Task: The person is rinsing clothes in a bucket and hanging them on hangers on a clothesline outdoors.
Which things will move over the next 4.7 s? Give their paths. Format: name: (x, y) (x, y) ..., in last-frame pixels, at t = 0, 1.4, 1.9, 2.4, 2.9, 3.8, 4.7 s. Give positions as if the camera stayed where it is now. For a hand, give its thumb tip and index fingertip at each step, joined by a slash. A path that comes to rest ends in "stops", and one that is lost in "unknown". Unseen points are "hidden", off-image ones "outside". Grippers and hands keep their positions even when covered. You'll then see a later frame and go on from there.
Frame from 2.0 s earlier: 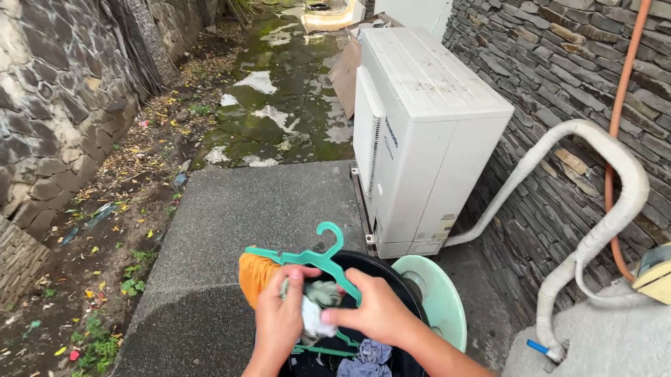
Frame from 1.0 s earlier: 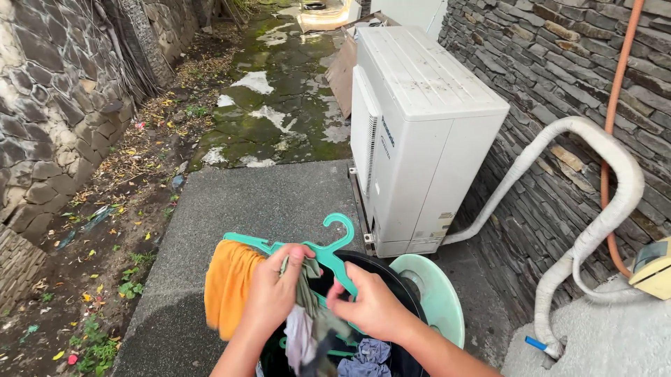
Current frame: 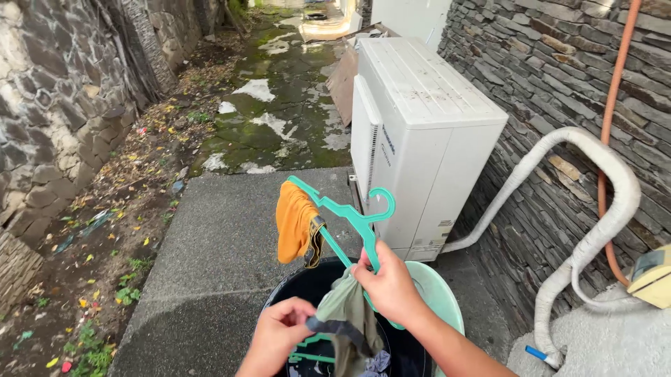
teal plastic hanger: (356, 220) (346, 228) (367, 211) (358, 228) (371, 228) (311, 245) (335, 236)
orange underwear: (297, 223) (274, 249) (321, 215) (310, 241) (313, 234) (259, 245) (270, 257)
olive green underwear: (348, 319) (352, 332) (294, 306) (306, 315) (299, 302) (245, 308) (303, 319)
left hand: (311, 323)/(309, 312) (332, 347)/(327, 335) (231, 347)/(237, 286) (229, 333)/(257, 294) (198, 276)/(208, 270) (320, 293)/(315, 265) (262, 317)/(258, 306)
right hand: (353, 267)/(364, 264) (360, 269)/(361, 260) (380, 258)/(377, 246) (382, 271)/(375, 257) (386, 275)/(384, 264) (316, 302)/(332, 271) (348, 282)/(355, 271)

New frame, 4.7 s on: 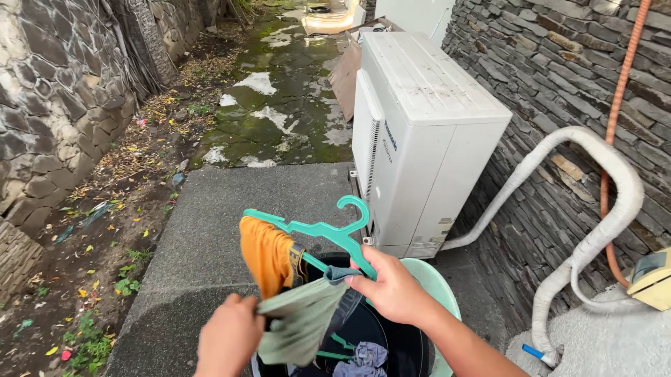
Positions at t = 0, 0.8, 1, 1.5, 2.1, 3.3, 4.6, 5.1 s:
teal plastic hanger: (335, 235) (328, 261) (321, 270) (309, 278) (308, 281) (306, 269) (307, 262) (304, 273)
orange underwear: (269, 254) (261, 269) (247, 297) (237, 310) (242, 311) (234, 284) (234, 289) (244, 306)
olive green underwear: (302, 317) (326, 257) (322, 329) (319, 334) (327, 340) (270, 297) (300, 315) (329, 334)
left hand: (261, 314)/(257, 303) (350, 285)/(347, 269) (331, 285)/(329, 278) (317, 283)/(308, 271) (331, 306)/(328, 303) (348, 308)/(341, 301) (234, 268)/(225, 263) (335, 299)/(325, 297)
right hand: (348, 281)/(355, 269) (351, 301)/(353, 286) (344, 305)/(354, 292) (345, 314)/(348, 292) (335, 308)/(349, 300) (335, 296)/(348, 289) (336, 285)/(348, 284) (335, 293)/(342, 289)

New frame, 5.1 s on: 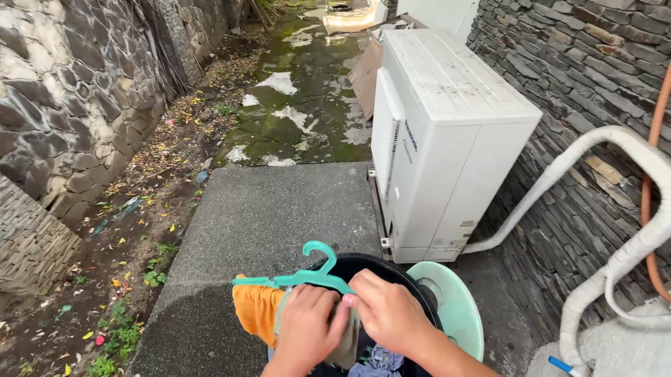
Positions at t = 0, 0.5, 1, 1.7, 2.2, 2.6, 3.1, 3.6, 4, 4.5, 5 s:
teal plastic hanger: (317, 278) (320, 258) (339, 261) (326, 293) (327, 293) (355, 281) (375, 280) (332, 256) (330, 250) (336, 252) (308, 217)
orange underwear: (257, 310) (271, 337) (289, 333) (241, 345) (248, 343) (285, 340) (321, 333) (299, 333) (326, 345) (312, 335) (296, 324)
olive green underwear: (341, 340) (324, 307) (323, 334) (326, 314) (330, 310) (350, 295) (383, 271) (341, 261) (353, 260) (344, 268) (327, 236)
lavender underwear with grey waistband: (386, 359) (386, 359) (386, 359) (381, 361) (375, 358) (368, 308) (379, 317) (348, 322) (340, 296) (342, 292) (337, 289)
left hand: (348, 304)/(338, 302) (309, 274)/(281, 286) (321, 276)/(294, 288) (314, 307)/(288, 325) (314, 309)/(299, 313) (342, 352)/(341, 319) (375, 330)/(368, 306) (353, 291)/(349, 292) (345, 292)/(345, 290) (324, 301)/(321, 296) (316, 274)/(301, 273)
right hand: (348, 299)/(354, 295) (346, 294)/(351, 287) (318, 290)/(324, 290) outside/(369, 368) outside/(366, 368) (382, 315)/(376, 312) (388, 290)/(361, 299) (347, 315)/(339, 312) (318, 328)/(316, 313) (363, 298)/(358, 285) (354, 288)/(365, 266)

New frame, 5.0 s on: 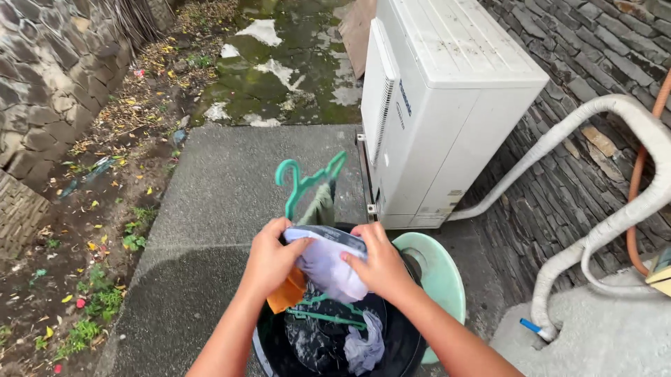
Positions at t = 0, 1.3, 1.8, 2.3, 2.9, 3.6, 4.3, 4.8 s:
teal plastic hanger: (301, 186) (336, 196) (301, 180) (299, 194) (252, 193) (289, 216) (335, 221) (332, 236)
orange underwear: (287, 292) (300, 298) (283, 292) (258, 300) (209, 286) (191, 271) (277, 304) (296, 305)
olive green underwear: (320, 206) (348, 205) (324, 201) (282, 281) (269, 285) (254, 289) (330, 290) (324, 270)
lavender underwear with grey waistband: (331, 262) (334, 249) (334, 266) (331, 241) (349, 249) (348, 263) (305, 280) (367, 275)
left hand: (308, 244)/(293, 242) (324, 252)/(312, 244) (286, 234)/(291, 231) (274, 252)/(269, 217) (265, 250)/(253, 221) (273, 254)/(249, 241) (305, 254)/(298, 239) (309, 272)/(304, 257)
right hand: (346, 258)/(357, 237) (355, 247)/(354, 224) (390, 252)/(382, 244) (407, 245)/(389, 221) (439, 236)/(408, 213) (424, 228)/(449, 219) (322, 256)/(325, 247) (371, 222)/(377, 217)

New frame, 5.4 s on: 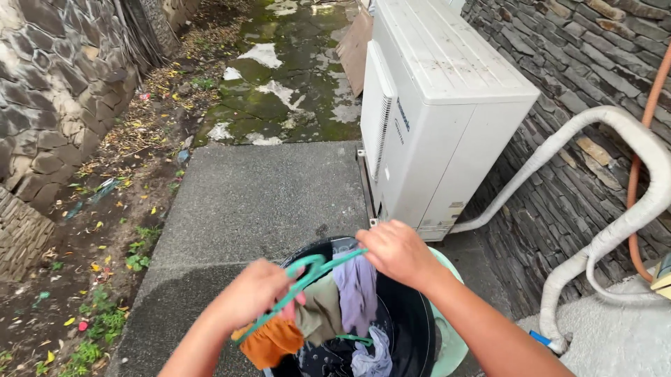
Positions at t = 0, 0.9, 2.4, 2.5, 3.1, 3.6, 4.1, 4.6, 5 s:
teal plastic hanger: (312, 274) (319, 267) (294, 304) (294, 299) (314, 290) (299, 293) (292, 273) (294, 251) (292, 251)
orange underwear: (269, 341) (282, 306) (252, 375) (253, 375) (265, 368) (248, 375) (249, 322) (227, 305) (228, 284)
olive green underwear: (319, 309) (315, 291) (281, 338) (281, 339) (291, 336) (272, 347) (301, 327) (324, 303) (318, 297)
lavender underwear with grey waistband: (356, 290) (349, 275) (303, 334) (306, 335) (323, 327) (341, 321) (352, 347) stops
crumpled lavender garment: (371, 357) (371, 357) (364, 354) (357, 321) (351, 297) (343, 351) hidden hidden hidden
left hand: (299, 265)/(300, 296) (347, 233)/(349, 239) (291, 305)/(295, 315) (291, 302)/(294, 311) (309, 292)/(312, 302) (295, 295)/(299, 306) (225, 272)/(229, 280) (322, 290)/(312, 272) (286, 295)/(289, 270)
right hand: (363, 252)/(359, 236) (367, 264)/(370, 247) (359, 326)/(359, 327) (363, 308)/(362, 311) (335, 317)/(339, 318) (336, 305)/(345, 287) (323, 281)/(330, 276) (329, 266)/(334, 263) (328, 265)/(333, 265)

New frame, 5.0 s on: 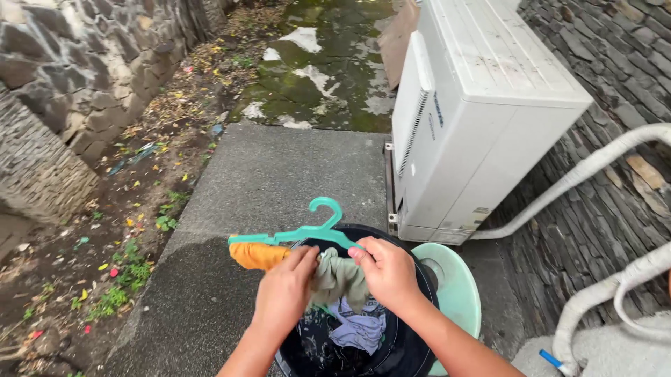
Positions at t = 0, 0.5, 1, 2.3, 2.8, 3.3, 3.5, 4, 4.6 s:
teal plastic hanger: (320, 232) (315, 240) (321, 253) outside outside hidden hidden hidden hidden
orange underwear: (258, 256) (305, 288) (261, 311) outside outside hidden hidden hidden hidden
olive green underwear: (340, 280) (350, 288) (367, 290) outside outside hidden hidden hidden hidden
left hand: (309, 273)/(314, 251) (302, 266)/(298, 258) (348, 291)/(344, 268) outside outside unknown
right hand: (353, 251)/(357, 252) (354, 251)/(357, 252) (364, 260)/(366, 264) (229, 372)/(235, 369) outside unknown

